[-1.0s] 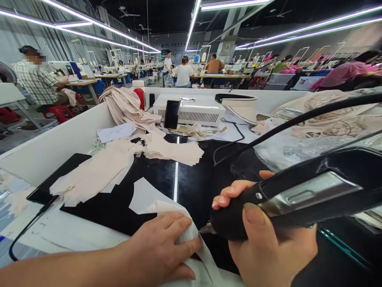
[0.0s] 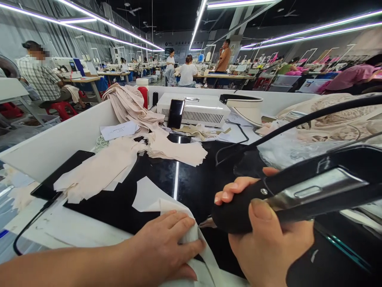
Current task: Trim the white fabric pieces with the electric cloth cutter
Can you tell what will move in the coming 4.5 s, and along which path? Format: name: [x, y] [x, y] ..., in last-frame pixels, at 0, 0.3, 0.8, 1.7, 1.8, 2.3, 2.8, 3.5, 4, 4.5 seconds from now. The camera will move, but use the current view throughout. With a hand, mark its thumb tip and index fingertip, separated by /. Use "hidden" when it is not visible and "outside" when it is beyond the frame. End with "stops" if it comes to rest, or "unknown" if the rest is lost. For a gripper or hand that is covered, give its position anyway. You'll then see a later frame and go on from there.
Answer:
black electric cloth cutter: [295, 191] [289, 185] [334, 209] [345, 237] [347, 238] [342, 239] [314, 236] [295, 214] [291, 199] [297, 223]
white fabric piece: [175, 215] [176, 214] [178, 216] [172, 222] [173, 222] [171, 220] [171, 221] [172, 220] [171, 219] [177, 241]
left hand: outside/[201, 242] [197, 256]/[198, 234] [176, 224]/[178, 227] [204, 254]/[204, 258] [211, 260]/[209, 264] [205, 246]/[207, 247] [202, 244]/[207, 247] [204, 247]/[209, 246] [205, 251]/[209, 247] [213, 286]/[207, 253]
right hand: [245, 183]/[264, 172] [239, 179]/[256, 169] [287, 193]/[299, 175] [283, 214]/[300, 197] [287, 217]/[305, 197] [284, 221]/[305, 197] [302, 230]/[302, 195] [273, 204]/[287, 181] [253, 188]/[272, 173] [278, 217]/[287, 189]

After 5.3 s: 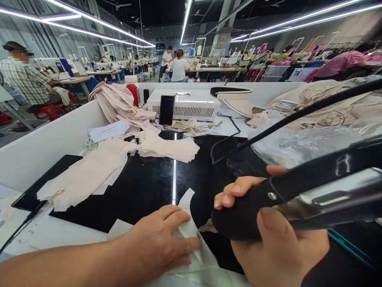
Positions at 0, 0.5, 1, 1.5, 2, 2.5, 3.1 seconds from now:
black electric cloth cutter: [301, 194] [283, 177] [291, 190] [286, 199] [282, 201] [278, 200] [278, 181]
left hand: [190, 255]/[195, 242] [196, 261]/[194, 243] [191, 218]/[193, 215] [184, 216]/[188, 213] [184, 220]/[187, 216] [184, 249]/[191, 230] [186, 250]/[195, 231]
right hand: [251, 187]/[266, 172] [233, 175]/[250, 162] [241, 188]/[255, 170] [240, 190]/[258, 175] [237, 193]/[259, 173] [244, 195]/[264, 173] [231, 172]/[253, 161]

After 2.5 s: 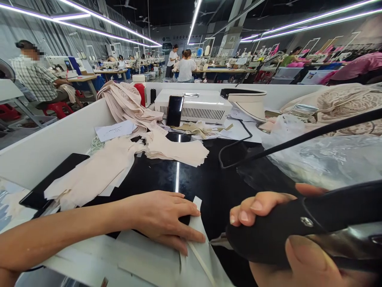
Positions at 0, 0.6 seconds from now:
black electric cloth cutter: [313, 223] [313, 200]
right hand: [271, 214]/[292, 189] [253, 185]/[277, 173]

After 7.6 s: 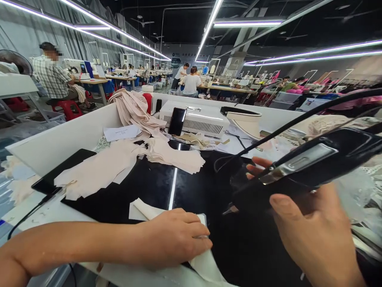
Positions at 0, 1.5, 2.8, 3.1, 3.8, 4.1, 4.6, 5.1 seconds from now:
black electric cloth cutter: hidden [273, 184] [269, 186] [271, 183] [284, 186] [307, 206] [298, 196] [322, 238]
white fabric piece: [179, 227] [172, 228] [171, 227] [171, 228] [178, 226] [170, 212] [167, 204] [165, 205]
left hand: [198, 243]/[200, 246] [206, 263]/[208, 245] [210, 256]/[204, 240] [210, 256]/[204, 241] [199, 241]/[196, 228] [190, 213]/[191, 208] [204, 239]/[196, 240] [202, 240]/[201, 238]

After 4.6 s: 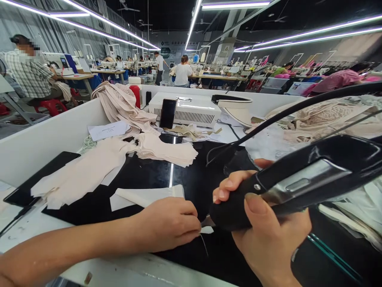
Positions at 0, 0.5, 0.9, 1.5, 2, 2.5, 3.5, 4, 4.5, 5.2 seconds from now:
black electric cloth cutter: [289, 183] [315, 226] [322, 230] [334, 231] [334, 227] [332, 223] [330, 228] [331, 229] [303, 222] [276, 196]
left hand: [199, 230]/[192, 232] [198, 231]/[197, 229] [198, 234]/[196, 241] [196, 234]/[192, 243] [197, 235]/[192, 244] [198, 238]/[194, 247] [199, 237]/[195, 242] [189, 227]/[185, 232] [194, 228]/[187, 234] [194, 228]/[191, 232]
right hand: [240, 181]/[253, 165] [283, 218]/[294, 188] [281, 216]/[294, 188] [286, 216]/[303, 193] [279, 207]/[298, 185] [280, 207]/[299, 184] [275, 206]/[296, 190] [270, 209]/[287, 191] [281, 199]/[298, 180] [234, 182]/[266, 167]

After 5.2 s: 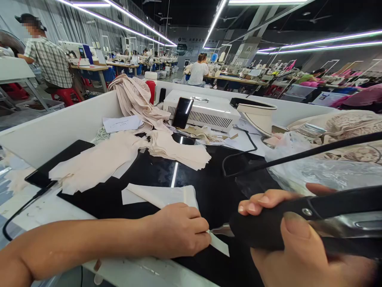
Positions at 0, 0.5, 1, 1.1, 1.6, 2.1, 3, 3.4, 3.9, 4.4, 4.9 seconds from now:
black electric cloth cutter: [313, 219] [322, 224] [330, 236] [331, 235] [340, 245] [348, 256] outside [337, 195] [333, 202] [322, 199] [333, 207]
white fabric piece: [174, 199] [174, 200] [174, 199] [172, 199] [172, 199] [173, 200] [187, 210] [190, 223] [182, 233] [179, 235] [181, 237]
left hand: [199, 233]/[196, 237] [202, 231]/[197, 237] [200, 231]/[197, 238] [200, 230]/[197, 237] [202, 233]/[197, 237] [200, 231]/[194, 237] [191, 210]/[189, 213] [179, 233]/[172, 237] [202, 240]/[211, 219] [198, 242]/[200, 224] [200, 244]/[201, 227]
right hand: [261, 196]/[302, 184] [274, 203]/[311, 189] [289, 207]/[320, 194] [292, 212]/[323, 197] [292, 222]/[317, 201] [305, 227]/[327, 206] [307, 206]/[324, 197] [281, 178]/[300, 176] [274, 185]/[289, 187] [264, 186]/[283, 186] [277, 192]/[293, 183]

